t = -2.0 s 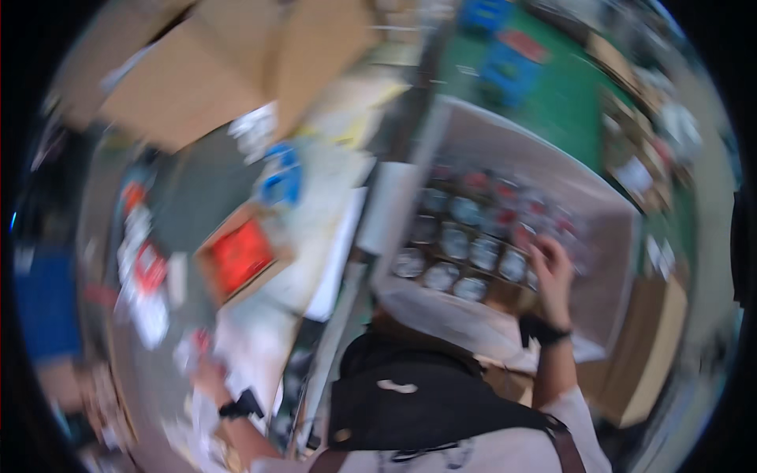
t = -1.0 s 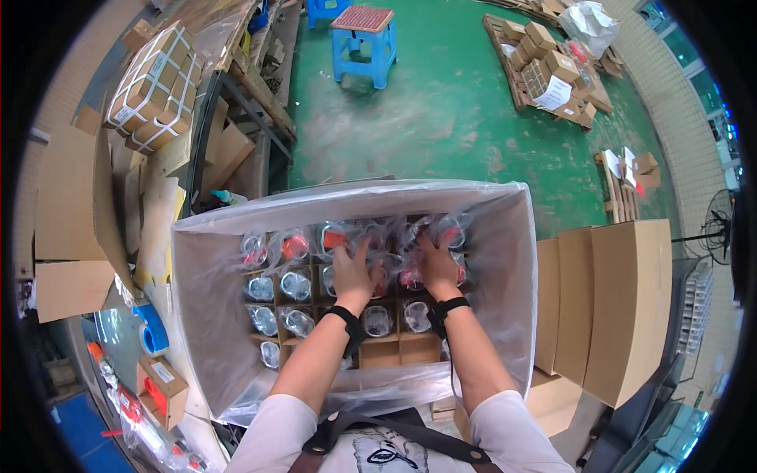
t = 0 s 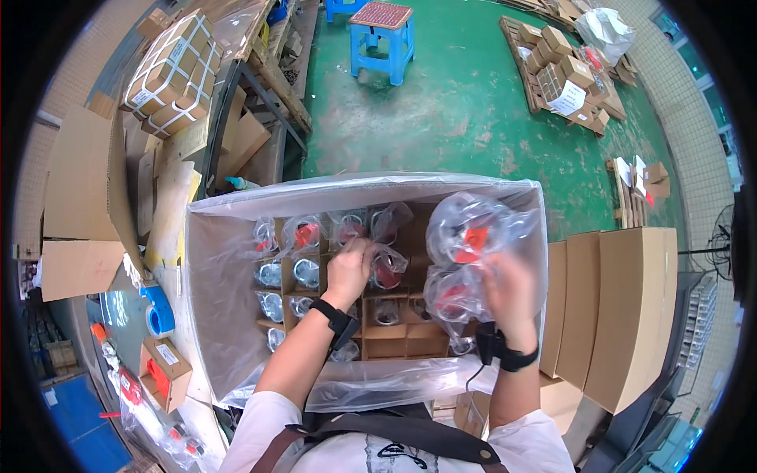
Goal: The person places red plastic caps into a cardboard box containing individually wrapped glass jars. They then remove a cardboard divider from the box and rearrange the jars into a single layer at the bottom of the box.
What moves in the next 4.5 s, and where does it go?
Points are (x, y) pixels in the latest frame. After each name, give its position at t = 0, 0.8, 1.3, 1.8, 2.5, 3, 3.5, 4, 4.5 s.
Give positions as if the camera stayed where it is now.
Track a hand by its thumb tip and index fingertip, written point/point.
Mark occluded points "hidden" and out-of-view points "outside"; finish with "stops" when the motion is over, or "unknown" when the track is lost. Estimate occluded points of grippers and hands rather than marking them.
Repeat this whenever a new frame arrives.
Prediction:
cardboard grid divider: (367, 291) (367, 291) (367, 291) (367, 291) (367, 291) (367, 291) (370, 284) (363, 287) (352, 285)
bunch of bagged jars with red caps: (369, 246) (253, 353) (155, 465) outside hidden hidden hidden hidden hidden
bunch of bagged jars with red caps: (467, 254) (441, 262) (265, 371) (181, 442) (188, 430) stops
left hand: (372, 249)/(369, 247) (185, 390)/(177, 371) outside outside (142, 442)/(127, 428) (308, 304)/(295, 276) (348, 257)/(351, 252) (349, 259)/(353, 253) (289, 290)/(274, 273)
right hand: (481, 265)/(483, 264) (448, 263)/(451, 262) (294, 414)/(290, 405) (172, 449)/(172, 444) (145, 427)/(130, 411) (368, 268)/(379, 237) (374, 257)/(377, 260) (375, 260)/(384, 267) (447, 274)/(450, 275)

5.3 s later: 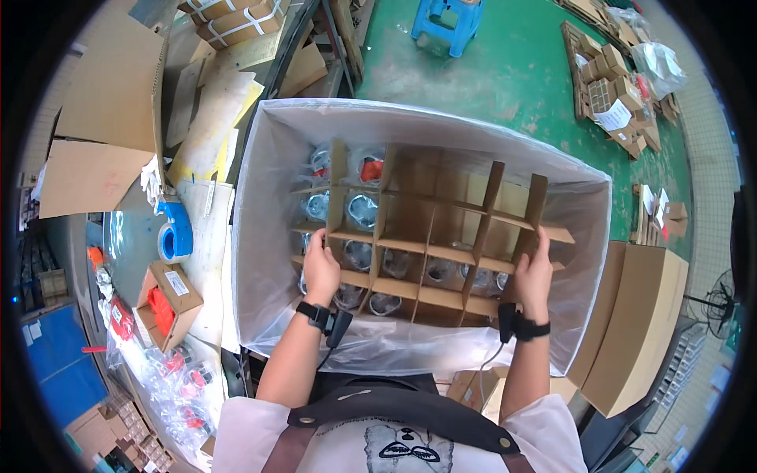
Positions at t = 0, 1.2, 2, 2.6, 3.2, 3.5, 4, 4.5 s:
cardboard grid divider: (426, 236) (69, 181) (57, 248) (58, 244) (127, 96) (155, 119) stops
left hand: (327, 249)/(324, 230) (101, 217)/(118, 174) (40, 283)/(43, 237) unknown

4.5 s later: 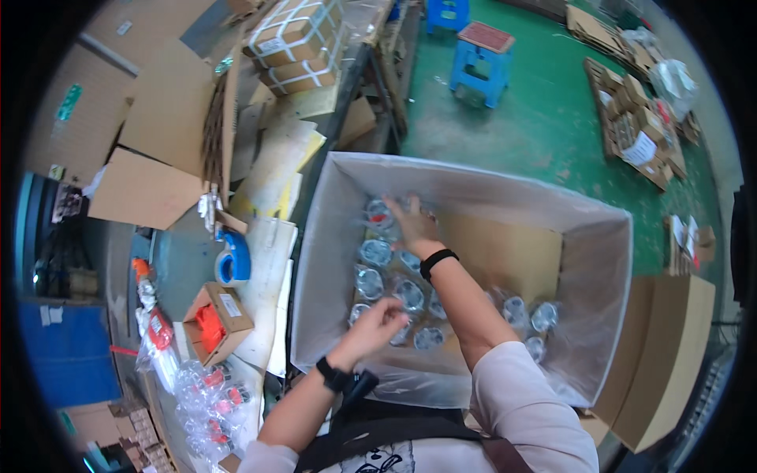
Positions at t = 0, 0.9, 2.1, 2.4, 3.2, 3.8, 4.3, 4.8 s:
bunch of bagged jars with red caps: hidden (209, 441) (186, 421) (174, 398) (174, 398) hidden hidden hidden
bunch of bagged jars with red caps: (219, 390) (219, 390) (196, 386) (178, 372) (178, 372) hidden hidden hidden
pair of bagged jars with red caps: (396, 215) (182, 470) (192, 364) (178, 356) (178, 356) hidden hidden hidden
plastic-wrapped glass jar: (535, 349) (535, 349) (535, 349) (535, 349) (535, 349) (535, 349) (505, 343) (517, 342)
left hand: (407, 319)/(400, 305) (273, 439)/(278, 434) (232, 403)/(204, 410) (219, 407)/(200, 414) (444, 377)/(466, 349) (509, 336)/(502, 334) (495, 352)/(499, 330) (506, 344)/(507, 341)
right hand: (403, 238)/(391, 195) (208, 441)/(208, 435) (238, 384)/(204, 350) (217, 381)/(200, 348) (524, 355)/(532, 335) (531, 325)/(531, 325) (517, 353)/(521, 351) (543, 353)/(546, 347)

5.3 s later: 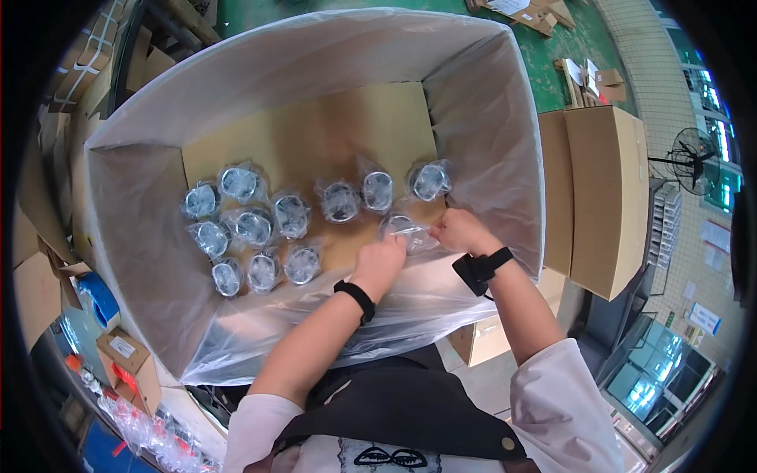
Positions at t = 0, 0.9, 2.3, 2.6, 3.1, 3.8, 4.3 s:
plastic-wrapped glass jar: (429, 181) (419, 193) (417, 188) (422, 182) stops
plastic-wrapped glass jar: (377, 190) (377, 190) (377, 190) (377, 190) (382, 201) (382, 199) (378, 174)
left hand: (396, 256)/(397, 246) (417, 211)/(418, 186) (385, 192)/(374, 190) (377, 215)/(370, 212) (392, 223)/(374, 216) (377, 204)/(368, 198) (337, 211)/(329, 203)
right hand: (435, 239)/(442, 234) (425, 193)/(425, 193) (467, 186)/(469, 179) (377, 208)/(375, 210) (389, 195)/(400, 196) (399, 203)/(398, 191) (381, 196)/(382, 190)

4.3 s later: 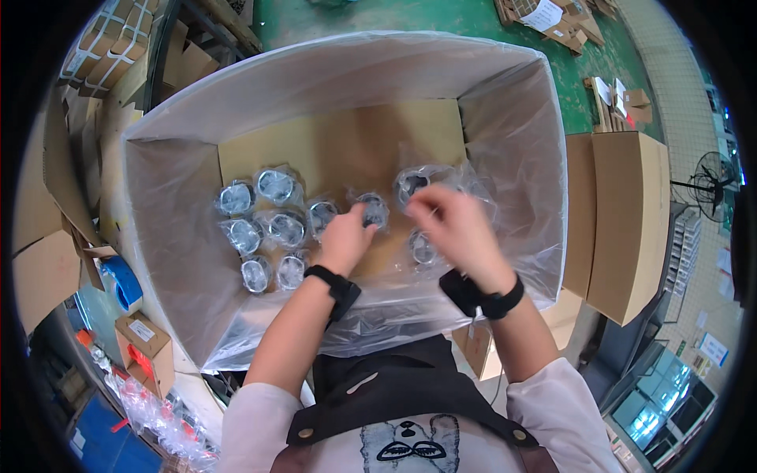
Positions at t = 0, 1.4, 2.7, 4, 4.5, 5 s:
plastic-wrapped glass jar: (371, 212) (383, 224) stops
left hand: (369, 220)/(362, 211) (368, 205)/(366, 200) (329, 264)/(325, 261) (316, 277)/(304, 254) (307, 242)/(304, 231) (327, 226)/(326, 219)
right hand: (415, 211)/(416, 206) (417, 243)/(417, 241) (335, 275)/(343, 270) (385, 271)/(398, 280) (330, 212)/(337, 211) (355, 220)/(367, 215)

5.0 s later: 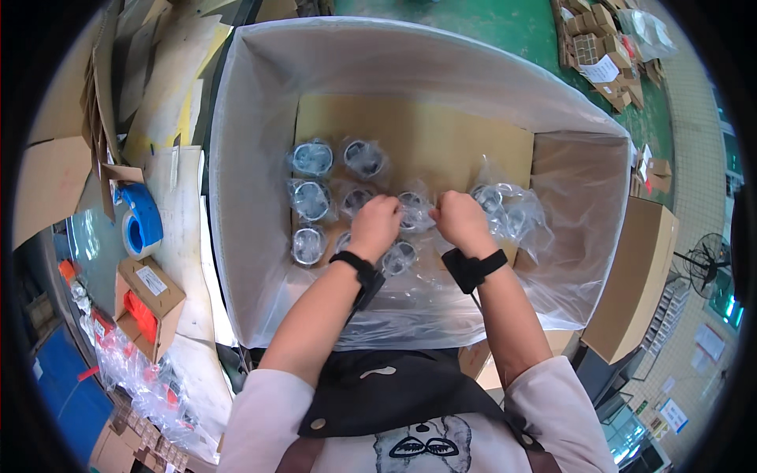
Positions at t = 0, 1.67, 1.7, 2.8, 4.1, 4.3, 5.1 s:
plastic-wrapped glass jar: (412, 212) (422, 199) stops
plastic-wrapped glass jar: (363, 158) (363, 158) (363, 158) (363, 158) (372, 158) (369, 161) (386, 150)
left hand: (399, 215)/(397, 207) (354, 214)/(349, 210) (352, 214)/(347, 210) (346, 219)/(340, 210) (352, 176)/(357, 159) (341, 180)/(343, 164) (319, 164)/(307, 162)
right hand: (432, 215)/(443, 214) (365, 209)/(366, 208) (361, 212)/(363, 212) (400, 215)/(402, 199) (382, 153)/(394, 154) (382, 154)/(386, 146) (433, 136)/(432, 118)

